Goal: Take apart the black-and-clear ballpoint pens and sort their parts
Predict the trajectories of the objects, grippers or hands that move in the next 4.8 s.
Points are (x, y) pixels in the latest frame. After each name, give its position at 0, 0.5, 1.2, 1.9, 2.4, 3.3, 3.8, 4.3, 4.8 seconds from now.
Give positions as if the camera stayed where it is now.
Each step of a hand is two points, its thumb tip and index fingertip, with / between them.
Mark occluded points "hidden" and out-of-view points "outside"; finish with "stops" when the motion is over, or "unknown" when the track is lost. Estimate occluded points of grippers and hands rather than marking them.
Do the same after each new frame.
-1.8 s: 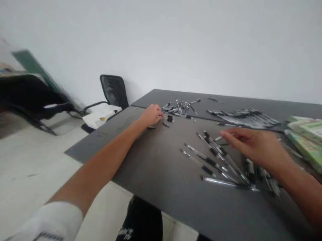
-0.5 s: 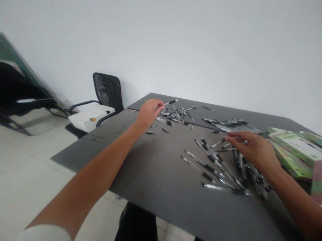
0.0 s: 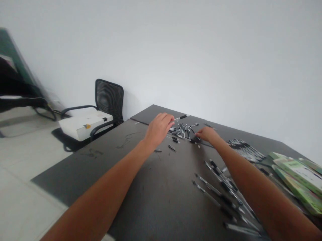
clear pen barrel with black grip: (177, 119) (182, 121) (223, 156) (236, 182) (237, 184) (210, 153) (183, 132) (186, 128) (183, 126)
thin black ink refill: hidden (198, 138) (280, 141) outside outside hidden hidden hidden hidden
left hand: (173, 122)/(173, 122) (177, 125)/(177, 124) (217, 163)/(220, 161) (229, 187)/(235, 186) (229, 190)/(235, 190) (209, 162)/(210, 156) (185, 134)/(186, 137) (185, 132)/(183, 138) (180, 130)/(181, 136)
right hand: (195, 135)/(197, 133) (194, 133)/(197, 131) (270, 148)/(260, 144) (321, 175)/outside (306, 175)/outside (301, 155)/(281, 148) (256, 160)/(252, 156) (205, 154)/(204, 149) (197, 148)/(196, 146)

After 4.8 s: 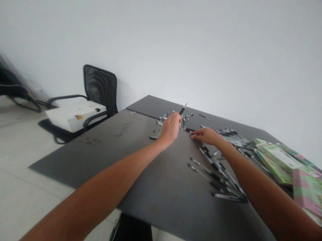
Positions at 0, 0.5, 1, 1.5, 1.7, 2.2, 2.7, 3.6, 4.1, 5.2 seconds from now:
clear pen barrel with black grip: (181, 114) (183, 115) (185, 116) (202, 129) (213, 147) (219, 160) (220, 161) (229, 161) (234, 163) (232, 163)
silver cone pen tip: hidden hidden (189, 133) (217, 140) (231, 143) (251, 150) (250, 155) (247, 152) (248, 152) (251, 153)
left hand: (177, 118)/(179, 124) (179, 119)/(180, 124) (181, 119)/(181, 126) (198, 132)/(195, 139) (211, 148)/(207, 156) (217, 163)/(214, 174) (218, 164)/(217, 175) (234, 168)/(227, 176) (240, 169)/(233, 178) (238, 170)/(231, 179)
right hand: (192, 136)/(191, 134) (189, 135)/(186, 134) (191, 134)/(187, 135) (218, 140)/(207, 137) (235, 144)/(226, 138) (256, 149)/(247, 145) (254, 153)/(246, 149) (253, 151)/(235, 144) (251, 152)/(234, 146) (255, 152)/(235, 148)

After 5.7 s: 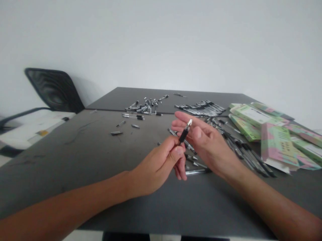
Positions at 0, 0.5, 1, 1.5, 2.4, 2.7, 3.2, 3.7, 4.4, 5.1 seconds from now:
clear pen barrel with black grip: (182, 139) (183, 142) (183, 143) (183, 142) (183, 140) (183, 139) (183, 140) (183, 138) (173, 125) (147, 105)
silver cone pen tip: (190, 123) (192, 126) (194, 126) (194, 125) (192, 123) (194, 123) (195, 125) (194, 120) (180, 108) (148, 90)
left hand: (185, 146)/(183, 157) (185, 148)/(185, 158) (186, 148)/(185, 159) (185, 148)/(184, 156) (186, 147)/(185, 155) (186, 147)/(184, 156) (185, 147)/(184, 155) (187, 145)/(185, 156) (176, 132)/(176, 138) (151, 109)/(154, 115)
right hand: (191, 127)/(178, 115) (189, 127)/(183, 125) (184, 131)/(183, 127) (189, 125)/(182, 122) (192, 123)/(180, 121) (192, 123)/(185, 124) (190, 125)/(186, 123) (192, 124)/(180, 121) (199, 111)/(191, 107) (201, 133)/(198, 132)

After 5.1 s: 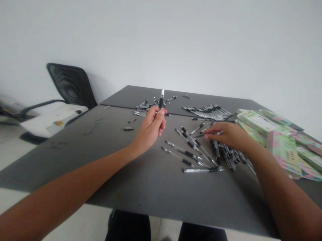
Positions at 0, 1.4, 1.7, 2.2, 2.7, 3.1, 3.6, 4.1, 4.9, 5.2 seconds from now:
clear pen barrel with black grip: (160, 106) (169, 116) (171, 117) (173, 119) (174, 120) (177, 123) (178, 125) (180, 126) (180, 128) (180, 129)
silver cone pen tip: (163, 92) (174, 105) (175, 108) (178, 111) (179, 113) (183, 116) (186, 117) (187, 119) (187, 121) (187, 122)
left hand: (164, 110)/(166, 115) (170, 113)/(166, 130) (172, 115)/(167, 131) (173, 118)/(167, 134) (173, 120)/(168, 135) (176, 123)/(170, 138) (177, 123)/(171, 139) (179, 125)/(171, 140) (180, 127)/(171, 142) (181, 128)/(171, 143)
right hand: (206, 135)/(204, 134) (218, 137)/(215, 133) (221, 137)/(218, 133) (228, 144)/(226, 142) (217, 139)/(217, 138) (219, 135)/(215, 134) (216, 141)/(213, 138) (223, 136)/(222, 135) (228, 145)/(224, 141) (234, 157)/(228, 151)

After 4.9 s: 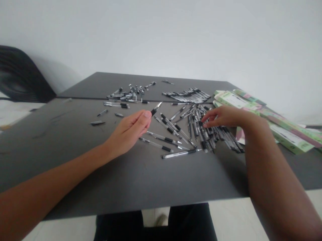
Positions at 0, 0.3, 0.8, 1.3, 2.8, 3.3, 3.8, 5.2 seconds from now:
clear pen barrel with black grip: (152, 113) (153, 114) (156, 117) (156, 118) (162, 128) (161, 125) (163, 127) (155, 116)
silver cone pen tip: (159, 104) (160, 106) (162, 110) (163, 110) (172, 116) (168, 112) hidden hidden
clear pen cap with black clip: hidden hidden hidden (205, 135) (176, 104) (172, 103) (173, 107) (163, 101)
left hand: (151, 111)/(145, 130) (152, 113)/(145, 131) (154, 116)/(146, 134) (156, 117)/(147, 134) (160, 129)/(158, 145) (160, 128)/(161, 143) (162, 129)/(163, 145) (155, 120)/(157, 133)
right hand: (206, 125)/(203, 123) (211, 136)/(206, 132) (207, 142)/(202, 135) (206, 140)/(204, 140) (177, 99)/(171, 96) (176, 97)/(171, 95) (177, 100)/(171, 97) (161, 115)/(160, 91)

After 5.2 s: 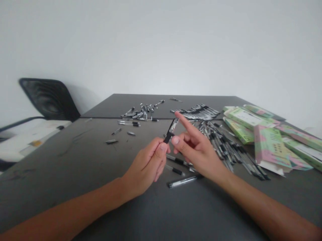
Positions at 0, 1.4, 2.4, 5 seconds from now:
clear pen barrel with black grip: (167, 139) (171, 113) (176, 113) hidden
left hand: (166, 144)/(168, 155) (173, 153)/(171, 150) (165, 147)/(163, 154) (127, 123)/(127, 118)
right hand: (172, 140)/(171, 115) (172, 115)/(175, 113) (175, 104)/(179, 97) unknown

